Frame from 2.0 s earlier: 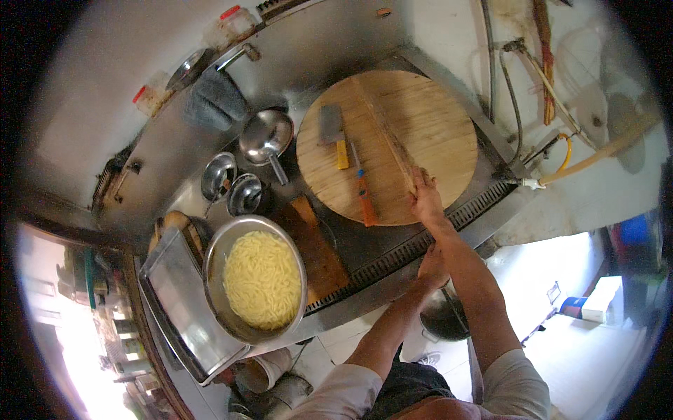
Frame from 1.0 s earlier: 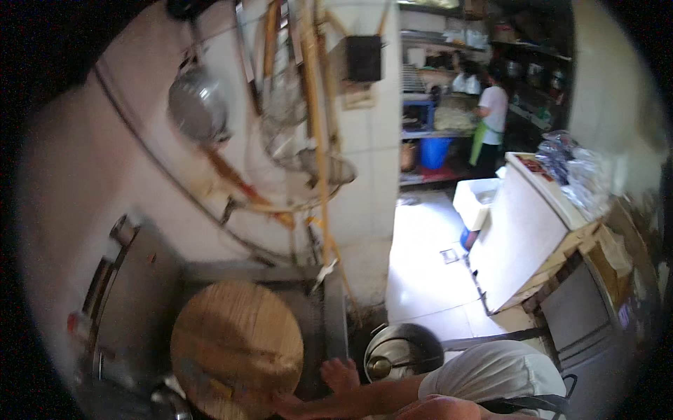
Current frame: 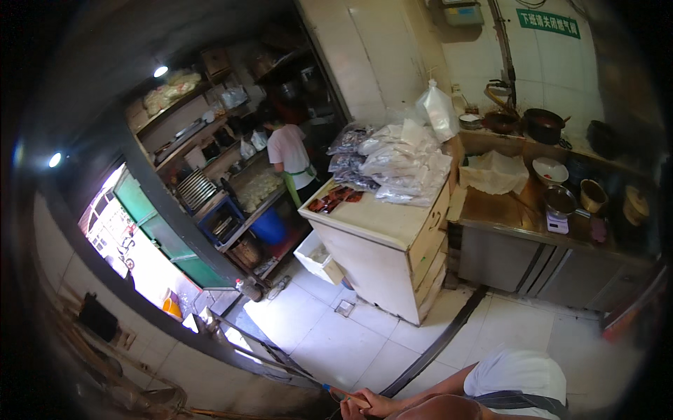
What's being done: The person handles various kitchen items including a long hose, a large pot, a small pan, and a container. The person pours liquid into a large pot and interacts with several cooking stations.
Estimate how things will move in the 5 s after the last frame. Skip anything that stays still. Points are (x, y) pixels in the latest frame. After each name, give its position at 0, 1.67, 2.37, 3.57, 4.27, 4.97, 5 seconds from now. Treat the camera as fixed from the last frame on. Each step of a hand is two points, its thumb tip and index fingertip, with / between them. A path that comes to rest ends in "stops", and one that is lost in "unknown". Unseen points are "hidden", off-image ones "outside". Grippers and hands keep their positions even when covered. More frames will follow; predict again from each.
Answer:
orange-handled scissors: (335, 392) (64, 233) hidden hidden hidden hidden hidden
left hand: (362, 393)/(357, 391) (340, 390)/(340, 391) (393, 374)/(395, 376) (448, 327)/(447, 325) (515, 299)/(513, 301) (539, 324)/(537, 324) (542, 322)/(540, 322)
right hand: (358, 419)/(353, 395) (69, 243)/(69, 242) unknown

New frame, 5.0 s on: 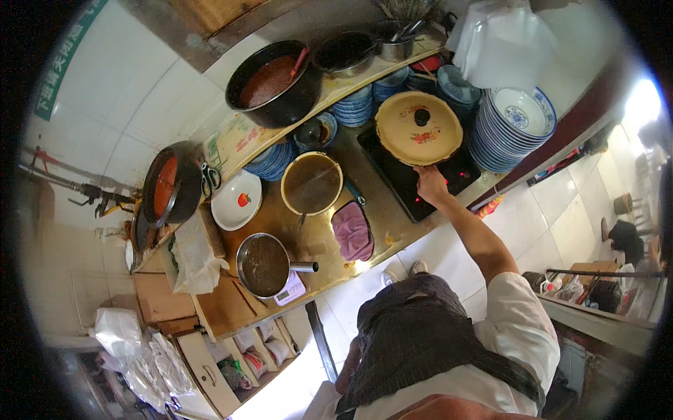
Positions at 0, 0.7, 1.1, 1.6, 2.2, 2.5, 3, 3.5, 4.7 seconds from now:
yellow enamel lid with black knob: (419, 126) (420, 128) (420, 100) (436, 84) (451, 78) (444, 76) (446, 78) (451, 76) (441, 70)
left hand: (364, 340)/(363, 338) (384, 313)/(383, 311) (396, 319)/(391, 318) (380, 312)/(378, 312) (384, 310)/(380, 307) stops
right hand: (425, 182)/(420, 166) (419, 123)/(415, 110) (434, 89)/(430, 81) (450, 77)/(445, 71) (460, 74)/(455, 65) (456, 75)/(452, 64) (458, 76)/(453, 66) (463, 78)/(459, 68) (460, 70)/(454, 59)

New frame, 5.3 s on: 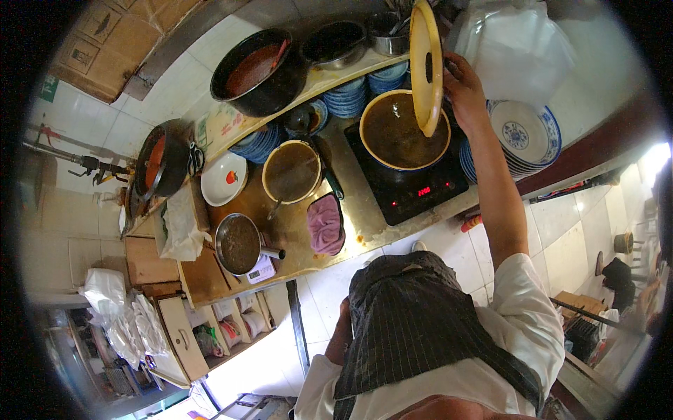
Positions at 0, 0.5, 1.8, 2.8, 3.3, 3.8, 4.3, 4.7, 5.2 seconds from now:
yellow enamel lid with black knob: (426, 67) (432, 70) (408, 125) (411, 129) (398, 130) (380, 137) stops
right hand: (442, 67)/(438, 55) (447, 73)/(445, 60) (411, 124)/(402, 110) (409, 126)/(400, 114) (413, 122)/(411, 108) (375, 254)/(370, 253) (360, 262)/(355, 260) (310, 251)/(309, 244) (273, 249)/(276, 252)

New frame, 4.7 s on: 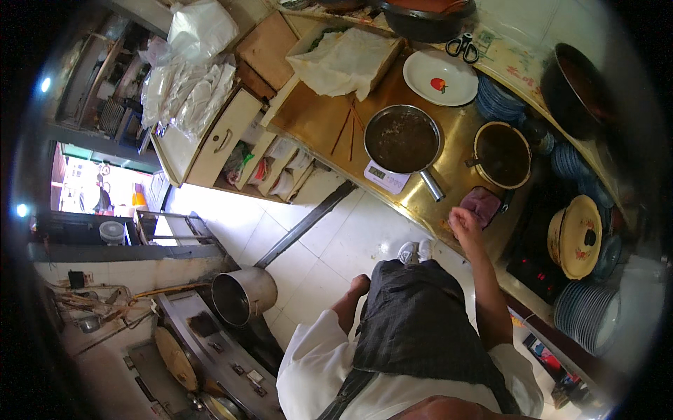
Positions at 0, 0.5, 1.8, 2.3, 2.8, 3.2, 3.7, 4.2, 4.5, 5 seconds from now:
small steel saucepan: (403, 140) (404, 140) (253, 201) (197, 253) (199, 283) (224, 290) (236, 289) (236, 294) stops
left hand: (373, 282)/(369, 284) (378, 307)/(378, 309) (336, 321)/(338, 320) (331, 310)/(336, 307) (313, 307)/(317, 305) (313, 266)/(319, 265) (302, 248)/(309, 247) (309, 254)/(314, 251) (298, 266)/(301, 262) (309, 260)/(312, 258)
right hand: (453, 218)/(454, 211) (427, 179)/(423, 182) (278, 240)/(282, 235) (211, 259)/(213, 256) (206, 279)/(206, 277) (224, 280)/(223, 278) (235, 278)/(234, 277) (236, 284)/(236, 284) (236, 285)/(236, 284) (231, 287)/(230, 285)

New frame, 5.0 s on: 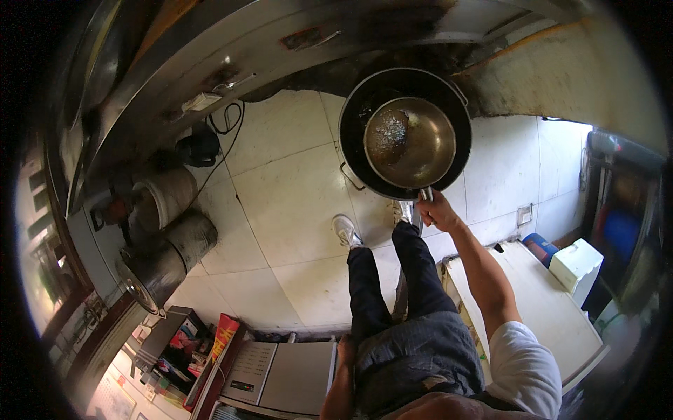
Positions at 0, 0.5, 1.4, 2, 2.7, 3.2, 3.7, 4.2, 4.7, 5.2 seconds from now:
small steel saucepan: (410, 143) (418, 139) (386, 132) (386, 135) (390, 138) (377, 150) (384, 143) (379, 149) (378, 152) (400, 141)
left hand: (353, 339)/(353, 338) (355, 335)/(351, 335) (354, 334)/(356, 331) (353, 333)/(356, 330) (353, 331)/(353, 328) (353, 327)/(356, 327) (349, 325)/(352, 324) stops
right hand: (420, 207)/(424, 204) (423, 195)/(428, 189) (396, 182)/(408, 177) (389, 188)/(396, 181) (388, 187)/(394, 183) (378, 191)/(387, 188) (376, 196)/(379, 196) (372, 192)/(379, 190) (376, 195)/(384, 190) (395, 186)/(400, 184)

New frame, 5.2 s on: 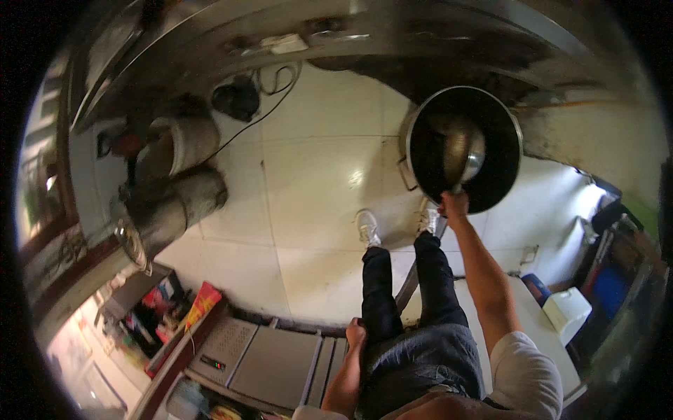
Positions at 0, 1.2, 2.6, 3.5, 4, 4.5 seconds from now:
small steel saucepan: (462, 152) (493, 156) (518, 162) (494, 182) (577, 132) hidden
left hand: (361, 320)/(362, 319) (380, 326)/(381, 325) (340, 256)/(343, 255) (295, 275)/(297, 276) (287, 249)/(289, 246) (261, 237)/(265, 234)
right hand: (447, 193)/(450, 193) (479, 191)/(481, 196) (490, 181)/(494, 190) (439, 226)/(442, 228) (518, 219)/(524, 213) unknown

